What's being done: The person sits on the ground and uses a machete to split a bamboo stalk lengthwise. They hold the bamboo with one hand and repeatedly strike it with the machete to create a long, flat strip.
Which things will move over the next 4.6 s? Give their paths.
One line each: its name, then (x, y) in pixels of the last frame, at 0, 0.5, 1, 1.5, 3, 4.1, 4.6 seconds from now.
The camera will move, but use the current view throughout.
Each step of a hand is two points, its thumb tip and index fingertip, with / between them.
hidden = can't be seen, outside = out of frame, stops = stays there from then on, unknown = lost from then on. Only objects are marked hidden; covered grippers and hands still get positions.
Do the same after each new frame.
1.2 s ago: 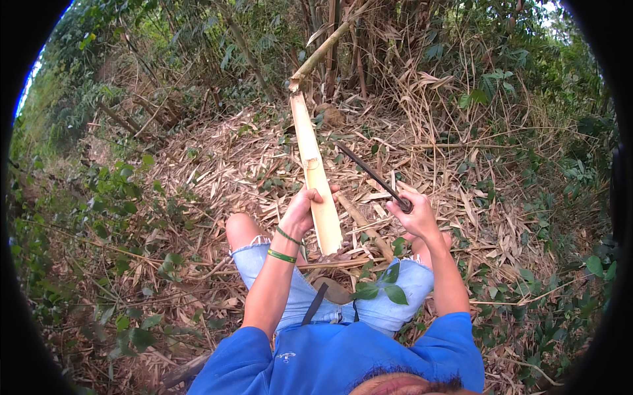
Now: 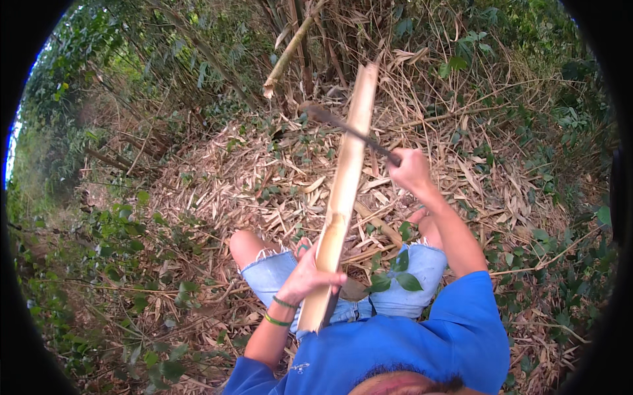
split bamboo piece: (342, 199) (320, 179) (336, 206) (317, 189) (328, 192) (332, 195) (343, 190)
machete: (356, 133) (322, 223) (374, 107) (408, 99) (331, 168) (414, 137) (347, 148)
left hand: (346, 278)/(339, 246) (333, 264)/(325, 232) (331, 293)/(329, 262) (314, 290)/(308, 250) (341, 257)/(329, 227) (329, 273)/(318, 235) (343, 263)/(330, 221)
right hand: (390, 165)/(393, 169) (369, 194)/(371, 193) (396, 143)/(400, 146) (412, 121)/(416, 126) (371, 177)/(375, 179) (408, 145)/(412, 150) (387, 165)/(392, 167)

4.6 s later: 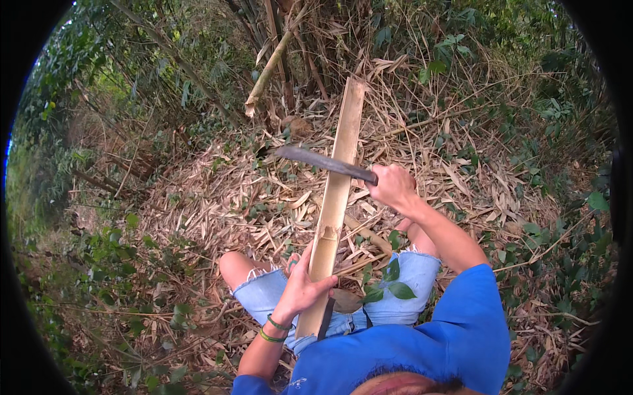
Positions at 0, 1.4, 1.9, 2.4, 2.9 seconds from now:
split bamboo piece: (332, 209) (323, 178) (325, 187) (353, 198) (326, 214)
machete: (334, 166) (324, 187) (319, 224) (422, 97) (321, 218)
left hand: (336, 281)/(321, 241) (326, 257)/(309, 229) (318, 278)/(300, 251) (312, 312)/(301, 283) (330, 306)/(319, 278)
right hand: (375, 181)/(380, 183) (369, 191)/(377, 194) (361, 184)/(369, 189) (426, 122)/(430, 129) (369, 202)/(373, 199)

